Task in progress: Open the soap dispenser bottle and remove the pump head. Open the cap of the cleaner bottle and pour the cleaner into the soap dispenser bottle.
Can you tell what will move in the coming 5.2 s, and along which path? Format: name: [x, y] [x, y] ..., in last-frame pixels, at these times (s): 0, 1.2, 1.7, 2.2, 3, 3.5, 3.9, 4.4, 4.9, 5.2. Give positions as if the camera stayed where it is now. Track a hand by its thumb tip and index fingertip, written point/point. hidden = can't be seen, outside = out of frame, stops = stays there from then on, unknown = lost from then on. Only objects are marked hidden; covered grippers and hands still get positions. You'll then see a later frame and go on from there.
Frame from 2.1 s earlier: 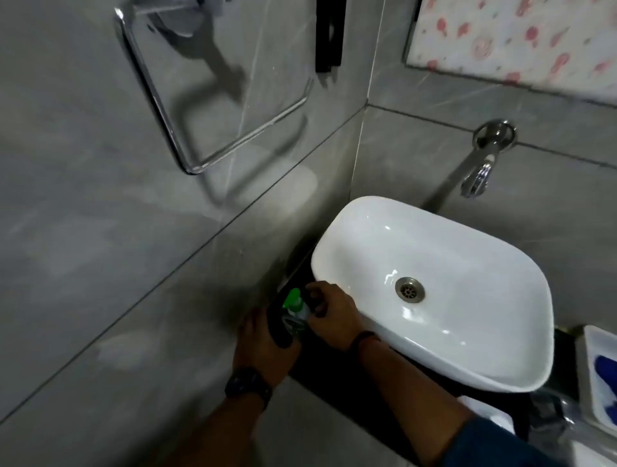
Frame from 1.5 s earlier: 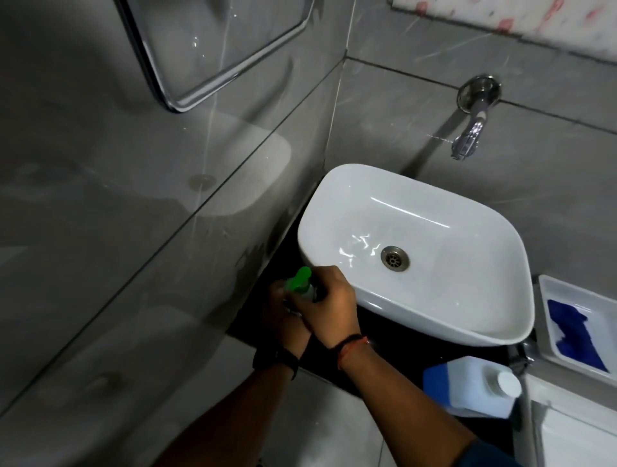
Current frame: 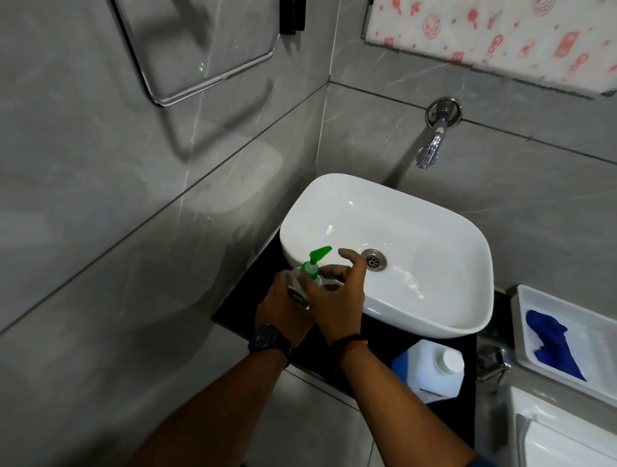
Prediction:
clear soap dispenser bottle: [299, 293] [288, 279] [265, 285] [266, 298] [276, 303] [284, 308] stops
green pump head with tube: [312, 266] [347, 213] [318, 299] [309, 326] [344, 356] stops
blue cleaner bottle: [428, 372] [428, 372] [428, 372] [428, 372] [428, 372] [439, 381] [436, 375] [434, 372] [435, 374] [444, 374]
white screw cap: [451, 361] [451, 361] [451, 361] [451, 361] [454, 362] [455, 362] [455, 362] [462, 360] [449, 331] [390, 362]
left hand: [320, 294]/[297, 275] [312, 292]/[276, 270] [288, 300]/[254, 270] [289, 311]/[257, 281] [348, 306]/[299, 244] [472, 394]/[465, 339] [471, 381]/[456, 336] [471, 382]/[442, 344] [460, 340]/[436, 323] [392, 374]/[389, 352]
right hand: [297, 272]/[336, 250] [336, 218]/[361, 201] [315, 312]/[319, 293] [311, 337]/[310, 320] [394, 264]/[403, 253] [445, 402]/[458, 359] [421, 391]/[444, 349] [424, 389]/[446, 348] [421, 392]/[447, 350] [433, 392]/[459, 356]

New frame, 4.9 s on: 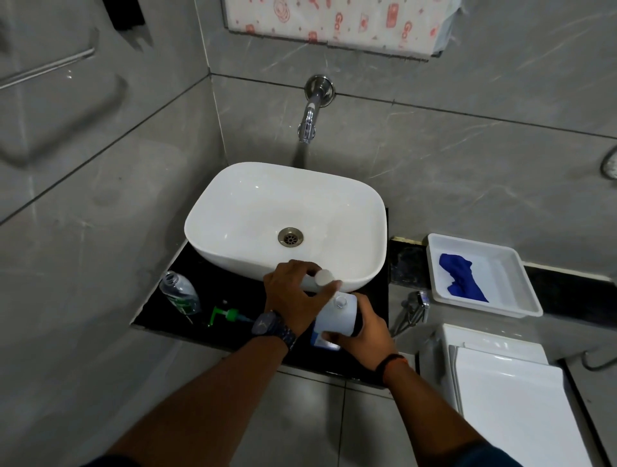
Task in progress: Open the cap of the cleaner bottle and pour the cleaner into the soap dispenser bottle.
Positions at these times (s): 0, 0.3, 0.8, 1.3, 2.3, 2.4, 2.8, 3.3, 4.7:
clear soap dispenser bottle: [180, 294] [180, 294] [180, 294] [173, 291] [198, 243] [219, 238] [241, 219] [248, 214] [250, 218]
blue cleaner bottle: [335, 321] [341, 319] [339, 319] [322, 315] [285, 241] [290, 235] [317, 227] [328, 212] [333, 206]
white screw cap: [324, 278] [297, 320] [292, 336] stops
left hand: [337, 284]/[320, 276] [303, 331]/[300, 314] [297, 348]/[293, 324] [212, 299]/[156, 294] [240, 255]/[201, 220] [257, 252]/[216, 211] [277, 237]/[232, 188] [287, 230]/[240, 182] [289, 232]/[244, 186]
right hand: [320, 338]/[340, 297] [330, 335]/[350, 300] [328, 336]/[349, 297] [309, 331]/[334, 295] [276, 252]/[298, 209] [277, 244]/[296, 198] [301, 241]/[309, 182] [311, 231]/[312, 162] [314, 226]/[312, 164]

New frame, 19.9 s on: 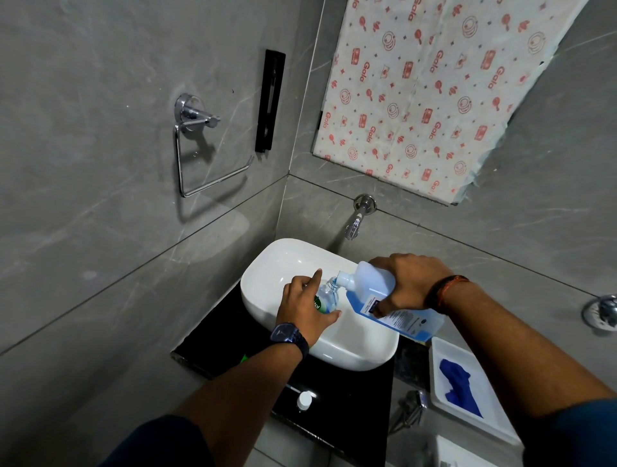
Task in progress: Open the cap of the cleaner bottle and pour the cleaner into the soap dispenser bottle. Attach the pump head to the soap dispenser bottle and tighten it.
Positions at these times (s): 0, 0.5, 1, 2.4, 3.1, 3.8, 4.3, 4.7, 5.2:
clear soap dispenser bottle: [326, 298] [324, 297] [324, 297] [231, 305] [216, 332] [217, 335] [218, 331] [260, 315] [276, 305]
green pump head with tube: [244, 359] [244, 359] [244, 359] [244, 359] [244, 359] [255, 362] [268, 303] [304, 253] [289, 270]
blue cleaner bottle: [387, 301] [386, 302] [387, 301] [347, 360] [342, 376] [332, 377] stops
left hand: [339, 312]/[316, 270] [338, 314]/[314, 270] [338, 312]/[314, 269] [250, 312]/[227, 289] [237, 339]/[216, 322] [238, 345]/[213, 320] [237, 341]/[213, 315] [276, 328]/[255, 296] [294, 318]/[274, 279]
right hand: [370, 311]/[367, 270] [369, 311]/[366, 268] [371, 311]/[367, 268] [338, 374]/[356, 345] [333, 397]/[354, 366] [251, 375]/[258, 355] [260, 305]/[268, 299] [298, 253]/[308, 246] [281, 275]/[290, 266]

